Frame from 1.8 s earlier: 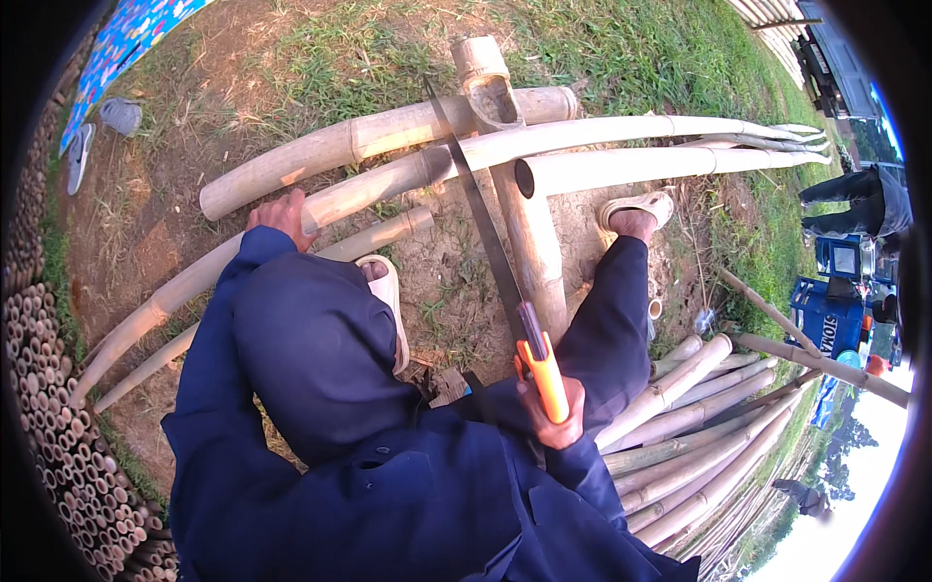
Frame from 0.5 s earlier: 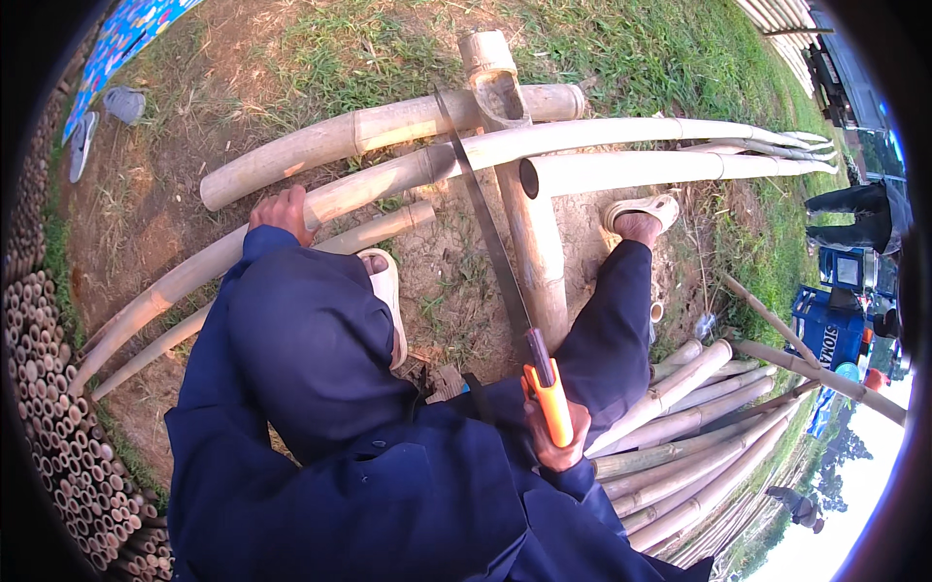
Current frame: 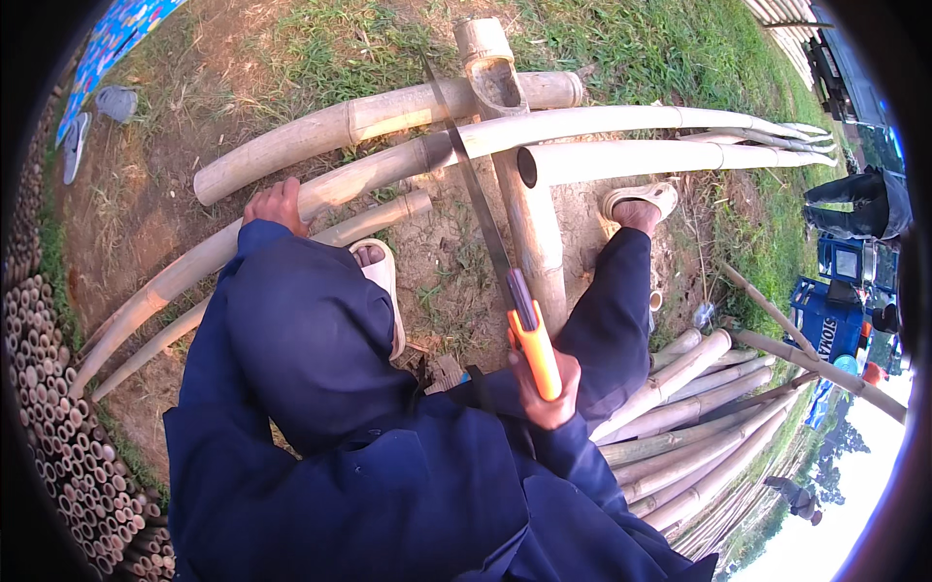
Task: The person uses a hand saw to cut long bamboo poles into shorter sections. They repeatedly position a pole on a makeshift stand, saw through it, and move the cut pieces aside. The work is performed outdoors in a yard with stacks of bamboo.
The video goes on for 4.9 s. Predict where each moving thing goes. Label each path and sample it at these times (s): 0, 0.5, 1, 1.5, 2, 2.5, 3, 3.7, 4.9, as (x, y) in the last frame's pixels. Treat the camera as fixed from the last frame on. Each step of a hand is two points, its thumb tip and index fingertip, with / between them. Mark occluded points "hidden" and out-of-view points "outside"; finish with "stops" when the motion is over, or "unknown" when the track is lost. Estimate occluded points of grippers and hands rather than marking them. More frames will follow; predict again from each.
hand saw with orange handle: (514, 279) (499, 209) (481, 202) (471, 222) (495, 308) (530, 303) (512, 316) (476, 259) (466, 203)
long bamboo pole: (550, 124) (561, 123) (559, 125) (582, 116) (579, 102) (551, 123) (557, 133) (597, 111) (595, 119)
right hand: (510, 341)/(513, 334) (503, 293)/(506, 296) (484, 278)/(490, 288) (474, 298)/(479, 293) (508, 387)/(512, 375) (527, 367)/(527, 355) (503, 366)/(503, 361) (482, 339)/(485, 331) (471, 282)/(477, 281)

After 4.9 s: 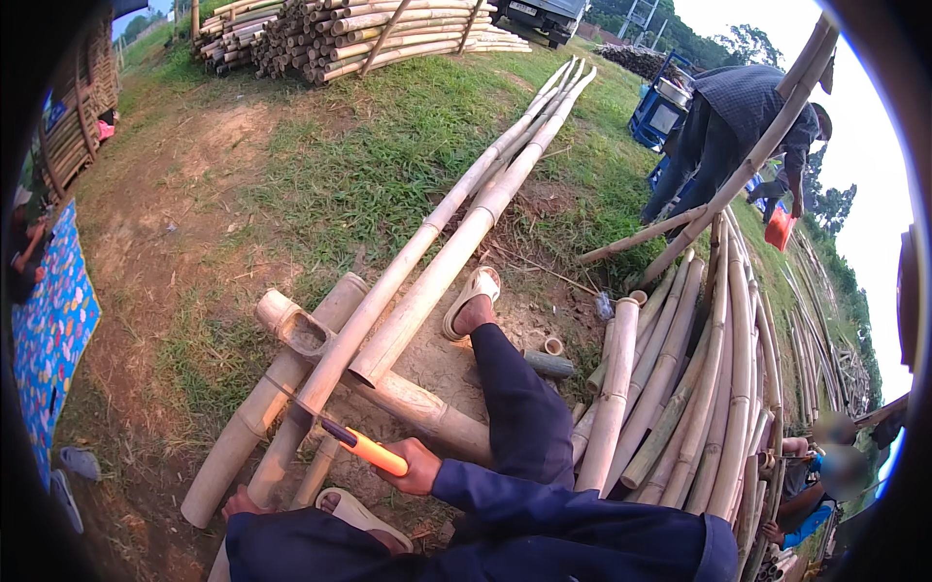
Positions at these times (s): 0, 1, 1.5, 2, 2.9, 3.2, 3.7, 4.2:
hand saw with orange handle: (338, 432) (363, 457) (405, 479) (451, 482) (443, 471) (392, 446) (438, 467) (332, 426)
long bamboo pole: (386, 288) (386, 268) (357, 309) (361, 332) (360, 331) (357, 329) (352, 335) (370, 302)
left hand: (275, 500)/(250, 484) (271, 478)/(248, 465) (263, 506)/(242, 497) (276, 512)/(249, 496) stops
right hand: (384, 475)/(389, 470) (419, 502)/(412, 493) (452, 515)/(445, 507) (472, 506)/(459, 494) (465, 497)/(455, 483) (437, 486)/(435, 480) (467, 499)/(458, 490) (367, 463)/(367, 451)

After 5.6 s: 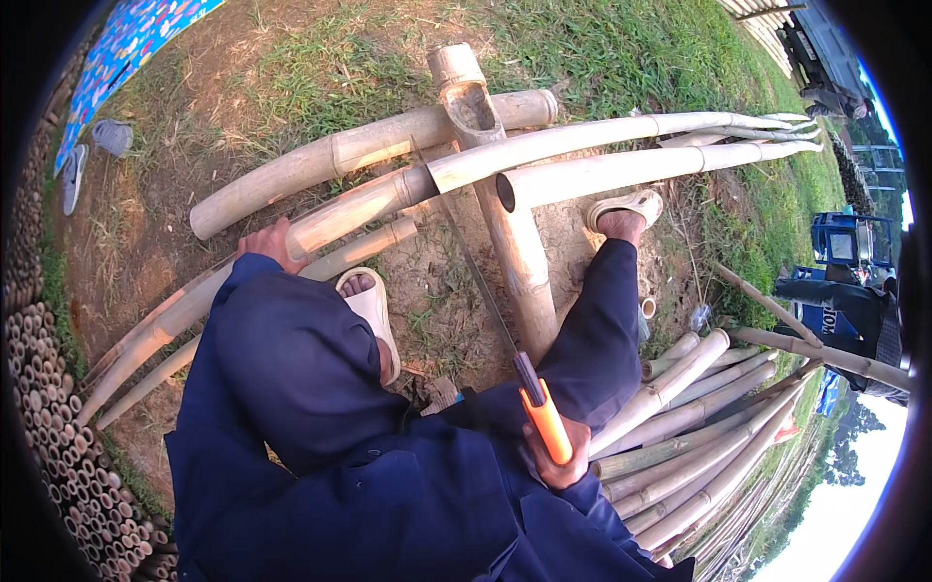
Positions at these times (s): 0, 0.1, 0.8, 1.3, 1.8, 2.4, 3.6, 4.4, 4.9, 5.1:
hand saw with orange handle: (523, 362) (499, 300) (461, 215) (462, 214) (460, 213) (474, 263) (491, 307) (682, 319) (668, 419) (671, 413)
long bamboo pole: (527, 147) (528, 147) (534, 141) (533, 142) (531, 142) (525, 144) (518, 152) (576, 135) (690, 130) (698, 131)
left hand: (299, 263)/(283, 224) (302, 259)/(286, 221) (304, 254)/(289, 220) (307, 254)/(293, 219) (308, 253)/(294, 215) (303, 258)/(286, 217) (295, 268)/(278, 226) (360, 156)/(361, 123) (543, 154)/(509, 127) (543, 154)/(506, 130)
right hand: (521, 407)/(522, 388) (502, 357)/(504, 346) (470, 293)/(478, 294) (466, 287)/(479, 292) (466, 282)/(475, 286) (484, 331)/(493, 328) (495, 354)/(497, 344) (636, 408)/(643, 396) (627, 453)/(630, 454) (628, 450)/(629, 452)

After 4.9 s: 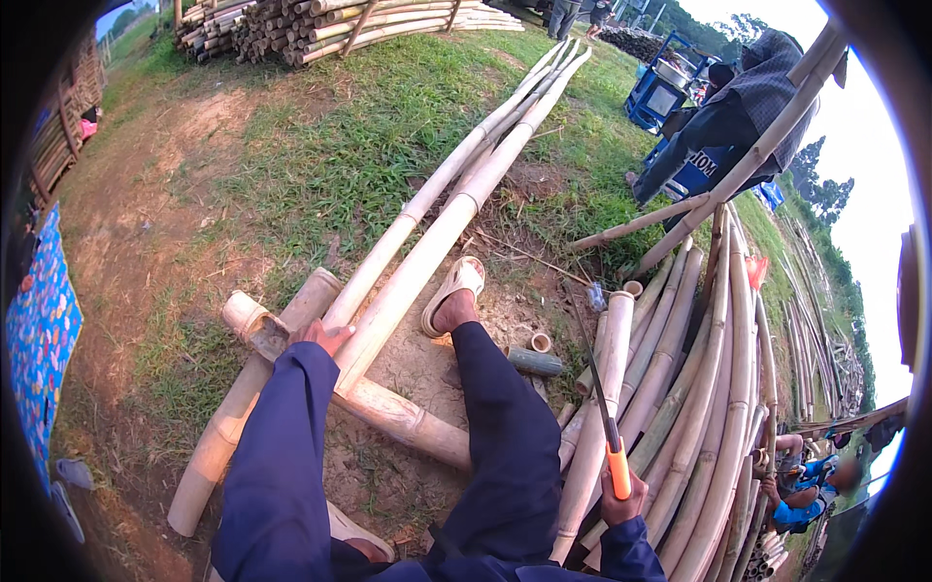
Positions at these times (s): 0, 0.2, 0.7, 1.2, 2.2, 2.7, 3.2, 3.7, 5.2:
hand saw with orange handle: (607, 422) (607, 415) (589, 412) (563, 404) (552, 400) (549, 399) (531, 379) stops
long bamboo pole: (422, 201) (427, 195) (357, 238) (340, 301) (381, 254) (376, 257) (310, 358) (247, 454) (330, 339)
thin bamboo measuring strip: outside outside outside outside outside hidden hidden hidden (217, 472)
left hand: (345, 328)/(313, 325) (343, 329)/(312, 330) (206, 518)/(175, 496) (200, 564)/(174, 551) (276, 457)/(241, 425) (285, 454)/(252, 431) (246, 538)/(222, 515) outside (215, 510)/(212, 503)
right hand: (606, 471)/(611, 468) (605, 469)/(609, 467) (588, 445)/(593, 435) (553, 459)/(559, 443) (559, 460)/(558, 450) (558, 455)/(563, 441) (539, 447)/(567, 413) (362, 452)/(357, 437) (300, 458)/(272, 434)

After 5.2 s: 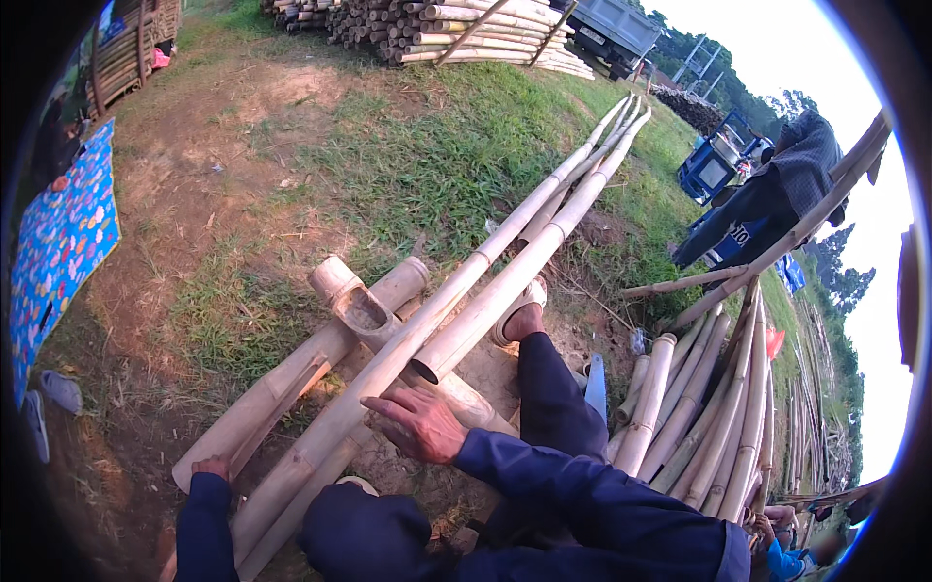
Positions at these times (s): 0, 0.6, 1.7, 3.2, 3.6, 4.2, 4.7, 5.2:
long bamboo pole: (422, 323) (422, 323) (422, 323) (383, 372) (335, 400) (347, 398) (351, 396) (373, 368)
thin bamboo measuring strip: (259, 434) (216, 534) (233, 528) (253, 504) (214, 512) (213, 534) (208, 524) (225, 502)
left hand: (224, 475)/(221, 467) (234, 540)/(202, 522) (303, 484)/(269, 483) (312, 478)/(292, 457) (250, 516)/(233, 492) (230, 546)/(211, 520) (225, 545)/(195, 501) (288, 481)/(257, 442)
right hand: (381, 431)/(362, 401) (332, 426)/(328, 418) (439, 328)/(417, 310) (414, 353)/(389, 331) (351, 410)/(325, 387) (305, 459)/(279, 437) (303, 452)/(275, 440) (297, 460)/(273, 437)

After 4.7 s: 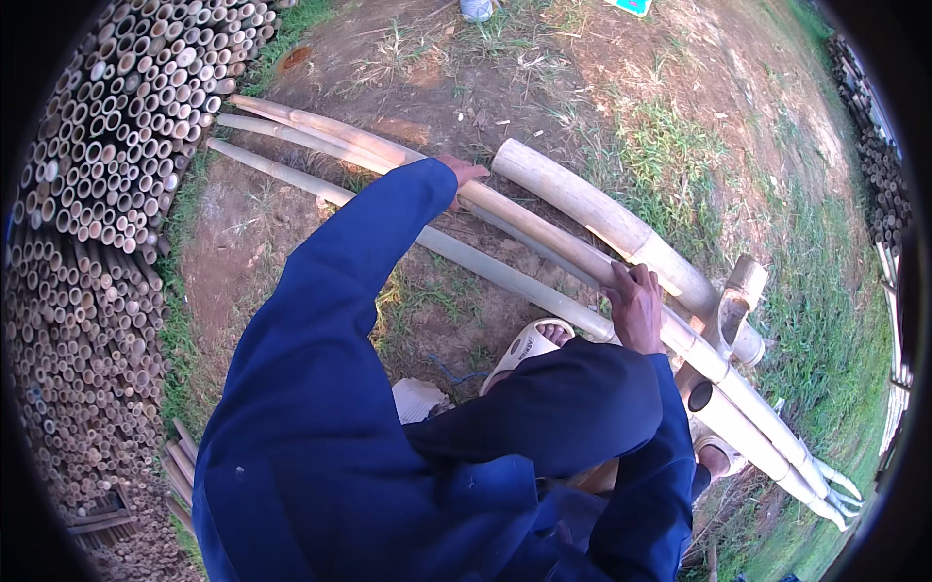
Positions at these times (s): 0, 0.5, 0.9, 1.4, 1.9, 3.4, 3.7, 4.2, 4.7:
hand saw with orange handle: hidden (657, 540) (657, 540) (613, 532) (626, 571) (672, 385) (640, 430) (658, 408) (678, 378)
long bamboo pole: (673, 332) (684, 339) (729, 364) (735, 356) (734, 355) (719, 355) (712, 356) (714, 364) (716, 363)
thin bamboo measuring strip: (473, 191) (520, 211) (564, 237) (576, 230) (578, 231) (567, 235) stops
left hand: (444, 208)/(480, 169) (557, 275)/(586, 234) (549, 255)/(565, 218) (548, 240)/(563, 205) (551, 241)/(564, 206) (551, 259)/(567, 226) stops
right hand: (607, 291)/(612, 261) (597, 286)/(614, 258) (648, 544)/(663, 545) (564, 524)/(578, 522) outside (633, 442)/(637, 441) (614, 464)/(620, 460) (623, 449)/(624, 449) (639, 431)/(638, 436)

